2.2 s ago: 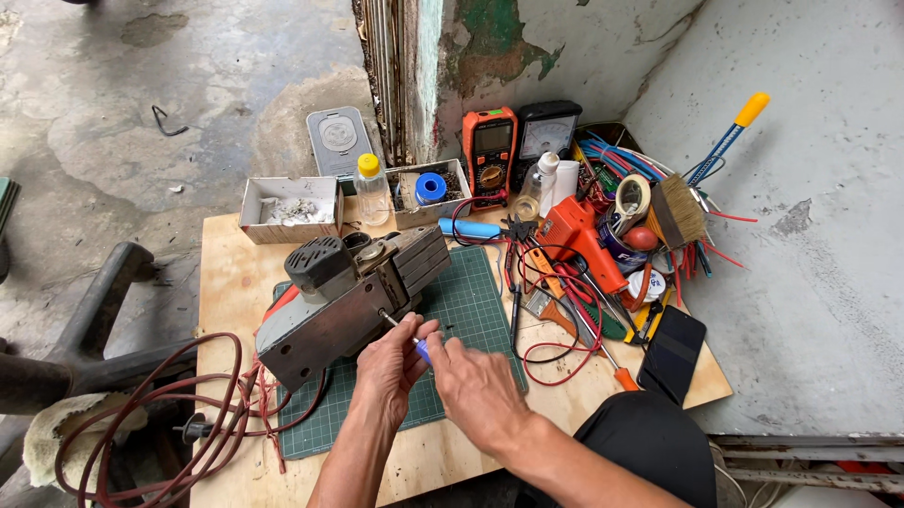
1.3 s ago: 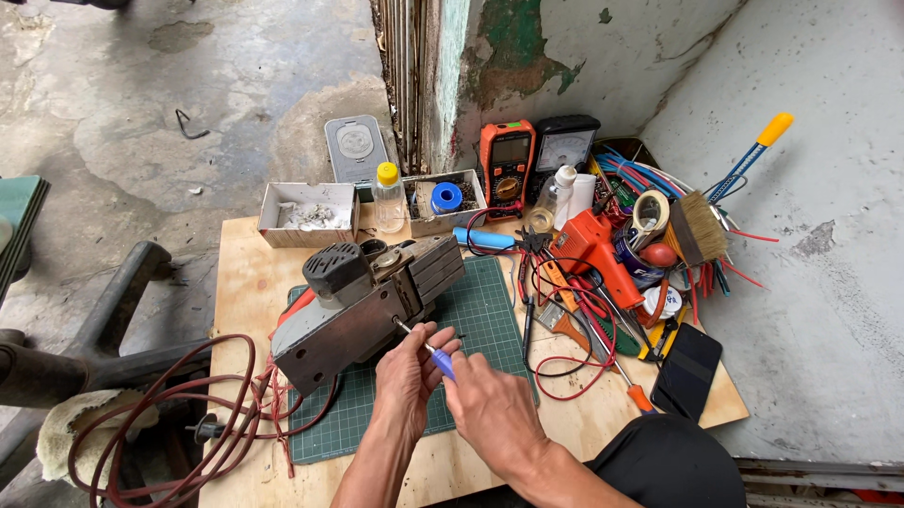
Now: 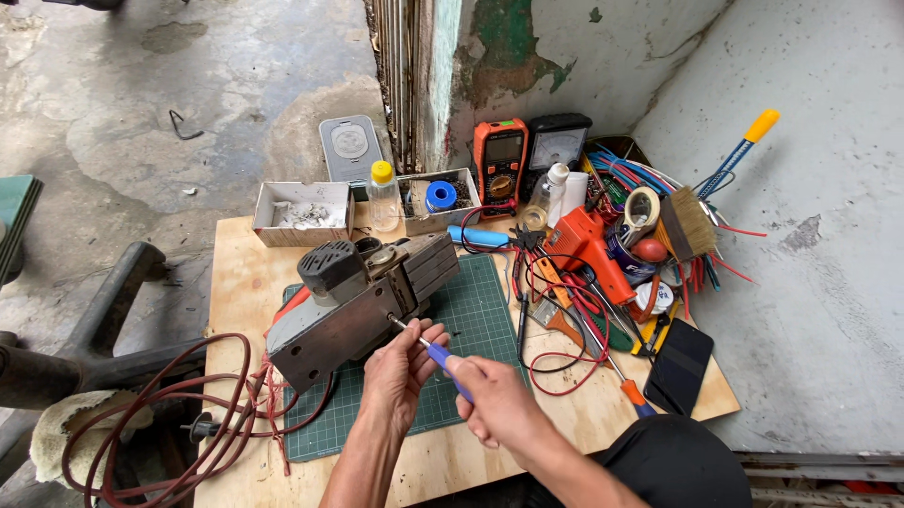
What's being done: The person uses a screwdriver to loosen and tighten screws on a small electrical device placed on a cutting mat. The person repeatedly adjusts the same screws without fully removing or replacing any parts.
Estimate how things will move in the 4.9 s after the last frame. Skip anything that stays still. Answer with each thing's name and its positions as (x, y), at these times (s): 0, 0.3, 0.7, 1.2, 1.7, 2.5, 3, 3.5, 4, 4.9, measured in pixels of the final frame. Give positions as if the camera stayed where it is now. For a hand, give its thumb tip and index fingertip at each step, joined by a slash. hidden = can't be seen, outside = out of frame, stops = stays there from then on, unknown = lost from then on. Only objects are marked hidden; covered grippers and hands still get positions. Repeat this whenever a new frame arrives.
right hand: (451, 363)/(444, 383) (440, 384)/(440, 332) (470, 381)/(439, 348) (456, 380)/(446, 341) (455, 365)/(445, 365) (450, 394)/(437, 342) (460, 358)/(446, 354) (462, 357)/(454, 349) (464, 351)/(446, 373) (464, 354)/(448, 370)

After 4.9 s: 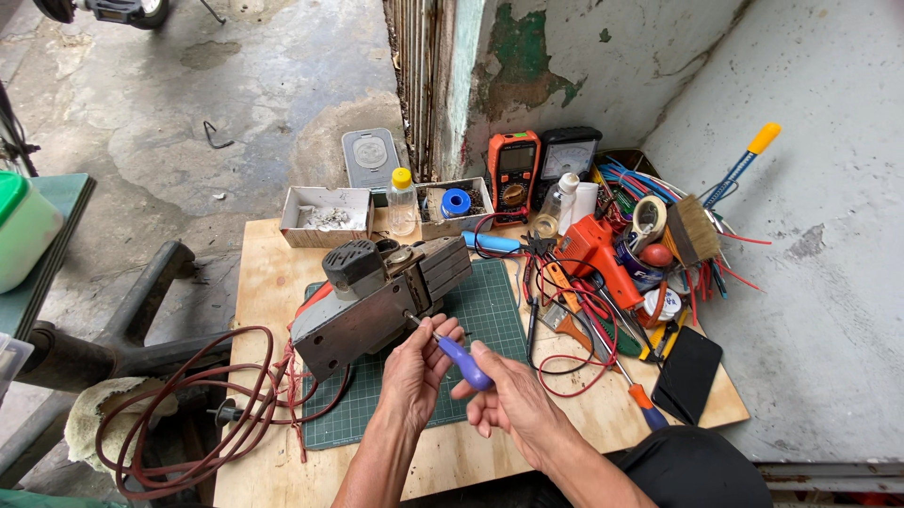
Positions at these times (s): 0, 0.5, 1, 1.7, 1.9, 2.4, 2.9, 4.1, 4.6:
blue-handled screwdriver: (448, 346) (453, 345) (454, 327) (446, 319) (446, 321) (445, 323) (433, 326) (427, 312) (435, 323)
left hand: (429, 319)/(444, 316) (409, 307)/(412, 309) (433, 336)/(439, 343) (393, 303)/(368, 284) (390, 302)/(368, 290) (392, 297)/(369, 291) (393, 297)/(369, 293) (391, 300)/(374, 302) (392, 303)/(374, 300)
right hand: (473, 345)/(457, 361) (476, 377)/(464, 336) (470, 349)/(468, 322) (465, 335)/(461, 318) (464, 340)/(460, 320) (461, 344)/(459, 325) (447, 362)/(438, 324) (433, 324)/(431, 321) (429, 314)/(428, 334)

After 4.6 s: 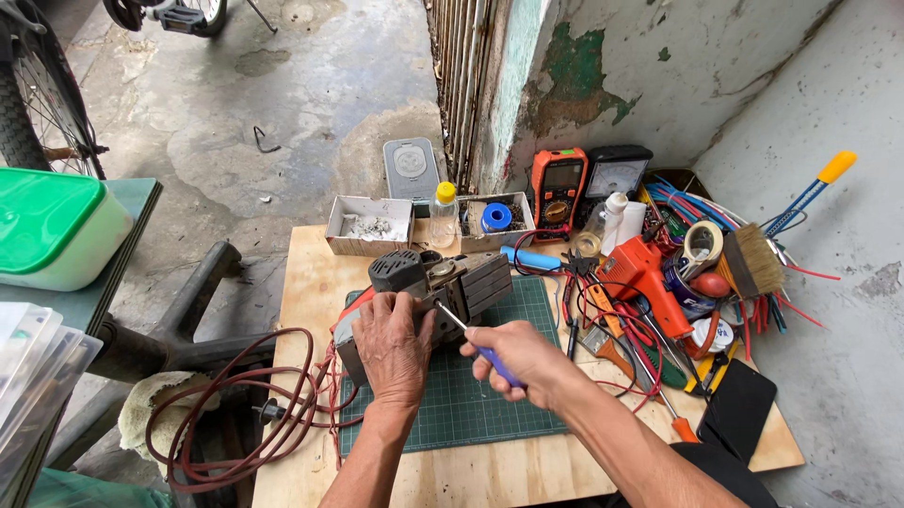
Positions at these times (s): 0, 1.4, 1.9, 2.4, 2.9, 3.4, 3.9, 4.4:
left hand: (431, 316)/(415, 313) (452, 310)/(468, 306) (458, 301)/(481, 312) (466, 306)/(481, 312) (461, 305)/(482, 308) (459, 302)/(483, 311) (460, 303)/(481, 308) (453, 306)/(479, 304)
right hand: (470, 331)/(467, 351) (489, 360)/(499, 351) (494, 368)/(493, 331) (481, 377)/(475, 327) (502, 347)/(493, 356) (490, 363)/(489, 329) (509, 337)/(503, 334) (507, 344)/(493, 345)

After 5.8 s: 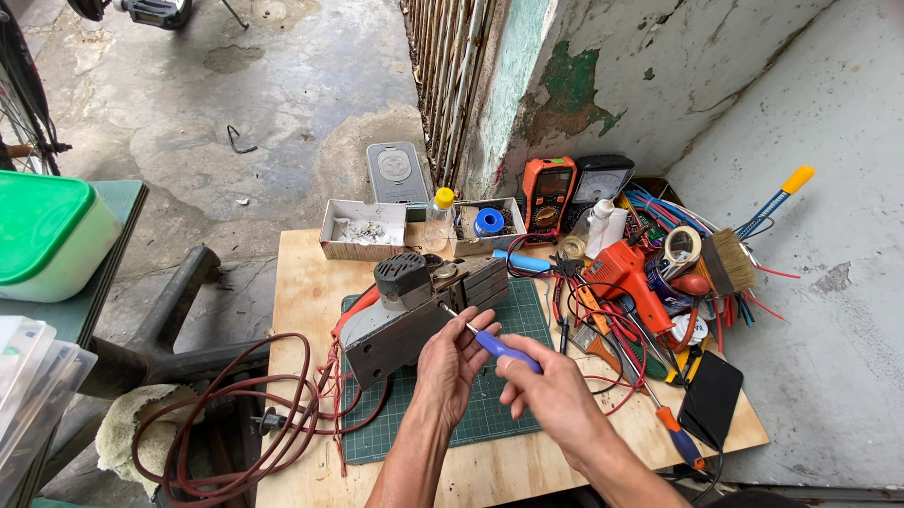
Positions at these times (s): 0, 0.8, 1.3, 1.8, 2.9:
blue-handled screwdriver: (487, 341) (485, 343) (483, 346) (459, 322) (498, 367)
dark metal base plate: (397, 341) (397, 341) (408, 344) (405, 344) (427, 387)
left hand: (462, 316)/(477, 309) (461, 315)/(476, 309) (391, 335)/(420, 365) (384, 338)/(401, 354) (412, 388)/(415, 385)
right hand: (499, 366)/(495, 339) (510, 356)/(498, 341) (485, 344)/(475, 350) (479, 329)/(478, 339) (506, 377)/(500, 371)

